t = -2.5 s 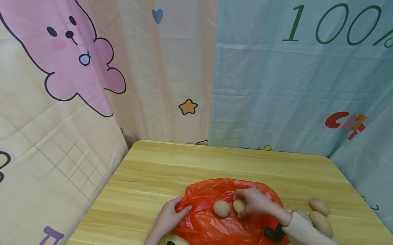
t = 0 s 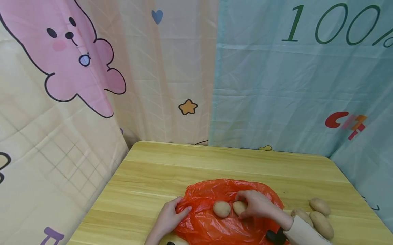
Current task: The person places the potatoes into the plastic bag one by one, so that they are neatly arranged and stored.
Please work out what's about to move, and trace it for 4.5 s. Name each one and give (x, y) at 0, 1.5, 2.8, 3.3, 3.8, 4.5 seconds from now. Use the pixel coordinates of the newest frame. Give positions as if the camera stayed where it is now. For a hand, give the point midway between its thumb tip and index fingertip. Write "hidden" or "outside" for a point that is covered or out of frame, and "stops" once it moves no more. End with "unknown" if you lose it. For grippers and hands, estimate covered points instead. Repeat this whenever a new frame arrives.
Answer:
right hand: (236, 212) (242, 198) (272, 185) (286, 183) (298, 185) (307, 191)

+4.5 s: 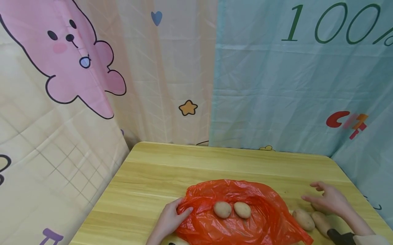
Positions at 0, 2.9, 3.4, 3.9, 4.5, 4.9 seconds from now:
light brown potato: (320, 207) hidden hidden (318, 198) (316, 196) (315, 194)

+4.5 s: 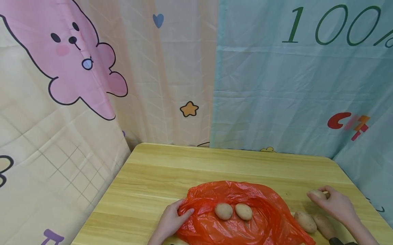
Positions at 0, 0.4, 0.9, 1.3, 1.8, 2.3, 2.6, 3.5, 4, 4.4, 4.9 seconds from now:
light brown potato: (318, 197) (317, 196) (314, 193) (309, 191) (304, 190) (297, 191) (293, 192) (283, 195) (277, 198) (272, 200) (267, 204)
right hand: (315, 194) (314, 192) (311, 190) (306, 189) (299, 188) (291, 189) (286, 190) (276, 194) (269, 199) (264, 202) (260, 207)

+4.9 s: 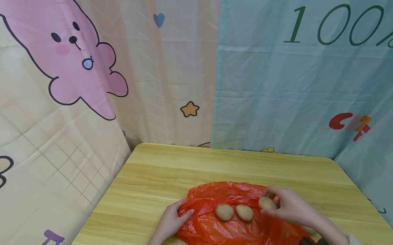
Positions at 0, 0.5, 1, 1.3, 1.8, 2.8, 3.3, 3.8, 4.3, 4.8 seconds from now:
light brown potato: (268, 205) (263, 208) (262, 212) (262, 213) stops
right hand: (260, 208) (258, 213) (257, 217) (257, 218) (258, 219) (257, 221) (256, 220) stops

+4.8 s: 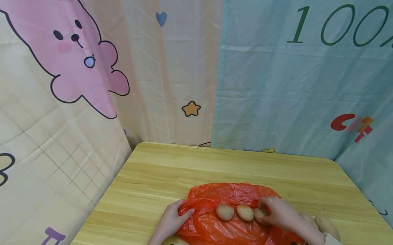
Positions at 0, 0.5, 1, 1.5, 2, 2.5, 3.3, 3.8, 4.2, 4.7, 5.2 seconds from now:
right hand: (258, 218) (258, 218) (258, 215) (265, 206) (281, 198) (294, 203) unknown

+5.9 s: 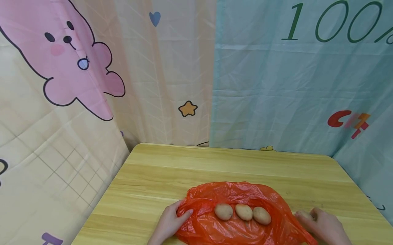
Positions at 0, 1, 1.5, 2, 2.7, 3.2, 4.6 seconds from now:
light brown potato: (306, 221) hidden hidden (308, 216) (309, 213) (310, 211) (310, 206)

